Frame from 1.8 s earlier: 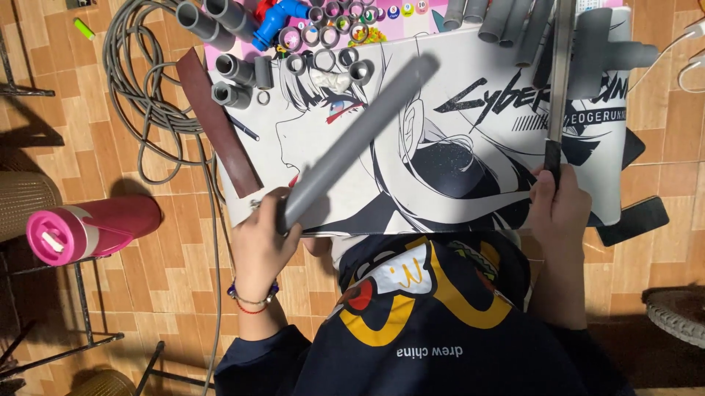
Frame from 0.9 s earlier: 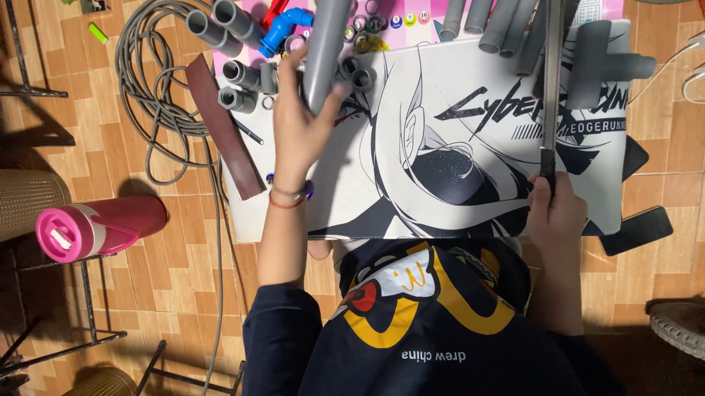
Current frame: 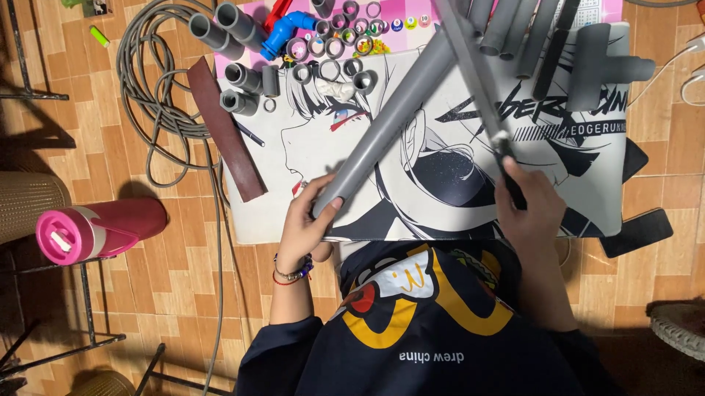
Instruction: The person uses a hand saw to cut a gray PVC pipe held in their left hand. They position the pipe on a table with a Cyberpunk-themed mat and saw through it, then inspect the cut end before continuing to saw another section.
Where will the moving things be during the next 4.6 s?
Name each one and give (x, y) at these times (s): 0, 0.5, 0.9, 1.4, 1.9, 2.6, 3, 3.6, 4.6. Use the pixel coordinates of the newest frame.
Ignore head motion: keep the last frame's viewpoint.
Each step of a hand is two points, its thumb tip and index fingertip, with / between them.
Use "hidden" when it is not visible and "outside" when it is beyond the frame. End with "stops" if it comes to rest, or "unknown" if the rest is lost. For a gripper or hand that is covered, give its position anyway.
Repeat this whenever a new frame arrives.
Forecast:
long gray PVC pipe: (386, 123) (380, 123) (337, 149) (354, 152) (371, 159) (357, 146) (316, 131) (321, 130) (325, 130)
hand saw with black handle: (483, 99) (539, 94) (588, 101) (582, 104) (575, 106) (554, 117) (439, 185) (455, 188) (496, 169)
left hand: (338, 202)/(337, 178) (346, 217)/(326, 186) (291, 241)/(268, 222) (307, 221)/(293, 200) (322, 216)/(313, 192) (311, 215)/(298, 187) (288, 209)/(271, 189) (297, 208)/(276, 187) (298, 212)/(279, 190)
right hand: (500, 173)/(505, 156) (527, 180)/(552, 157) (559, 175)/(588, 155) (557, 173)/(585, 155) (554, 179)/(582, 156) (542, 181)/(559, 160) (479, 239)/(485, 226) (495, 234)/(503, 227) (528, 225)/(535, 213)

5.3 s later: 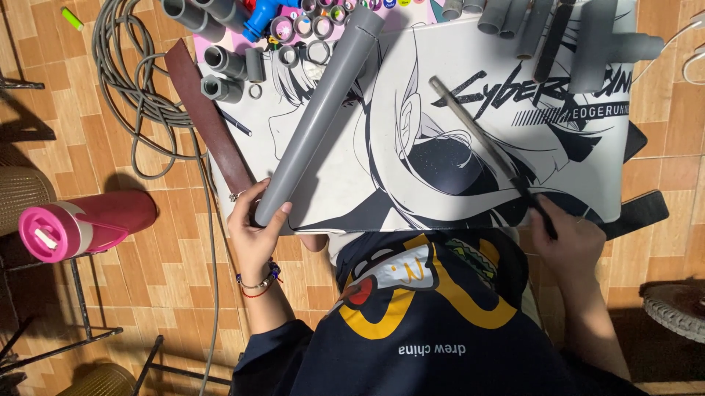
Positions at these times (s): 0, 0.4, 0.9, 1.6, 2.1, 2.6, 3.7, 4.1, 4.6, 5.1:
long gray PVC pipe: (315, 117) (317, 116) (318, 116) (324, 118) (324, 118) (325, 118) (325, 119) (326, 119) (346, 138) (355, 143)
hand saw with black handle: (496, 157) (467, 185) (510, 184) (520, 181) (537, 126) (507, 171) (522, 177) (514, 169) (503, 173) (507, 169)
left hand: (289, 206)/(268, 183) (290, 206)/(269, 183) (291, 206)/(270, 182) (295, 206)/(274, 183) (296, 205)/(275, 182) (297, 206)/(277, 183) (297, 207)/(276, 182) (297, 207)/(277, 182) (306, 210)/(290, 185) (312, 212)/(297, 185)
right hand: (540, 208)/(547, 196) (524, 214)/(525, 207) (560, 221)/(560, 206) (583, 197)/(580, 184) (594, 164)/(595, 151) (571, 183)/(566, 177) (573, 187)/(571, 183) (577, 190)/(574, 180) (564, 194)/(562, 186) (565, 195)/(564, 183)

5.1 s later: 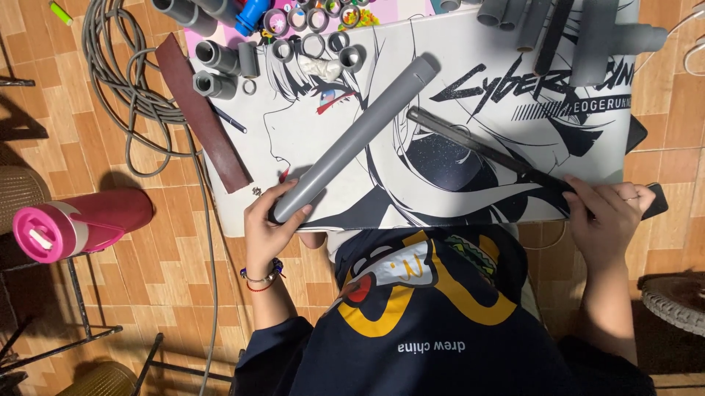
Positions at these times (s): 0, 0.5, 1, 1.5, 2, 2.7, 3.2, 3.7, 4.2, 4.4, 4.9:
long gray PVC pipe: (354, 139) (353, 140) (350, 141) (340, 136) stops
hand saw with black handle: (509, 164) (511, 160) (511, 168) (507, 186) (534, 162) (547, 133) (528, 152) (540, 153) (538, 142) (549, 128) (521, 165)
left hand: (311, 209)/(296, 182) (311, 209)/(297, 183) (307, 198)/(293, 173) (339, 167)/(326, 141) (384, 114)/(380, 86) (381, 107)/(376, 81) stops
right hand: (567, 191)/(567, 179) (572, 191)/(570, 179) (569, 197)/(573, 183) (564, 198)/(565, 185) (604, 200)/(606, 185) (607, 176)/(612, 168) (603, 174)/(606, 170) (611, 186)/(611, 174) (607, 172)/(611, 167) (609, 170)/(618, 163) (587, 185)/(593, 175)

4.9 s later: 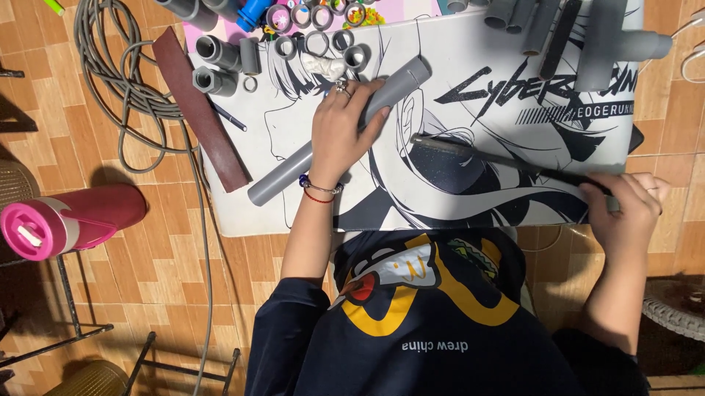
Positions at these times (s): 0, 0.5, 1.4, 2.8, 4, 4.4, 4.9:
hand saw with black handle: (520, 166) (566, 114) (533, 135) (542, 113) (516, 119) (517, 119) (530, 112)
right hand: (584, 187)/(590, 177) (613, 167)/(621, 165) (593, 177)/(596, 171) (582, 175)/(588, 153) (560, 166)/(562, 149) (558, 169)/(562, 153) (584, 171)/(595, 145)

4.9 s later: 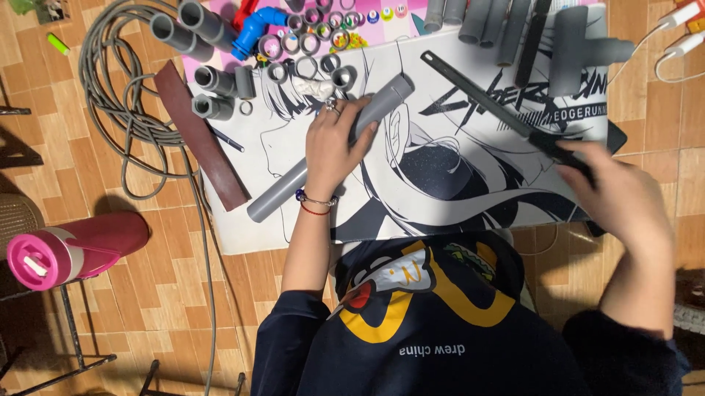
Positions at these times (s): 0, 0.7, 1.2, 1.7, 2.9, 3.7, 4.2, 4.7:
hand saw with black handle: (511, 120) (524, 95) (498, 115) (441, 124) (427, 105) (423, 101) (425, 94) (428, 104)
left hand: (373, 122)/(367, 99) (370, 124)/(365, 100) (373, 133)/(368, 105) (387, 135)/(373, 110) (397, 125)/(378, 104) (397, 129)/(379, 109) (403, 131)/(385, 108) (402, 135)/(390, 113)
right hand: (567, 174)/(575, 148) (557, 179)/(552, 167) (537, 178)/(540, 162) (490, 198)/(485, 176) (470, 185)/(466, 155) (459, 175)/(455, 148) (457, 179)/(457, 149) (458, 182)/(456, 152)

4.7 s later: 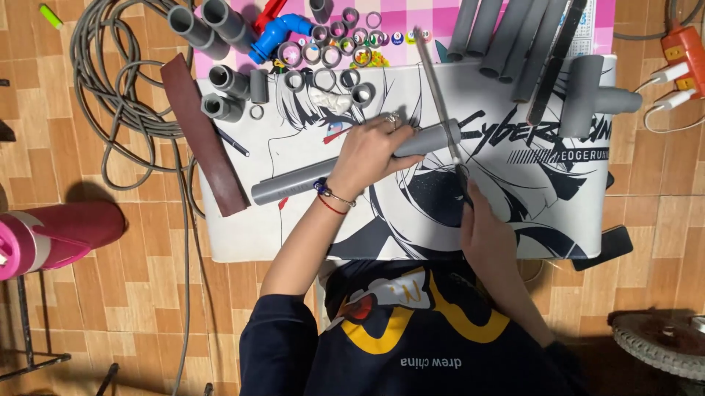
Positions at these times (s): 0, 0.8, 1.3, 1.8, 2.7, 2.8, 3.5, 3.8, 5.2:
hand saw with black handle: (447, 130) (474, 182) (500, 192) (485, 154) (474, 141) (474, 145) (529, 126) (535, 84) (501, 72)
left hand: (420, 157)/(410, 134) (417, 156)/(407, 134) (421, 166)/(423, 137) (432, 149)/(421, 130) (428, 144)/(419, 121) (429, 145)/(418, 122) (423, 150)/(409, 125) (449, 221)/(429, 170) (451, 193)/(430, 168)
right hand: (469, 206)/(469, 178) (511, 263)/(511, 233) (566, 277)/(556, 241) (516, 235)/(516, 204) (497, 212)/(476, 201) (503, 214)/(484, 198) (507, 213)/(493, 170) (486, 150)/(496, 102) (451, 142)/(472, 100)

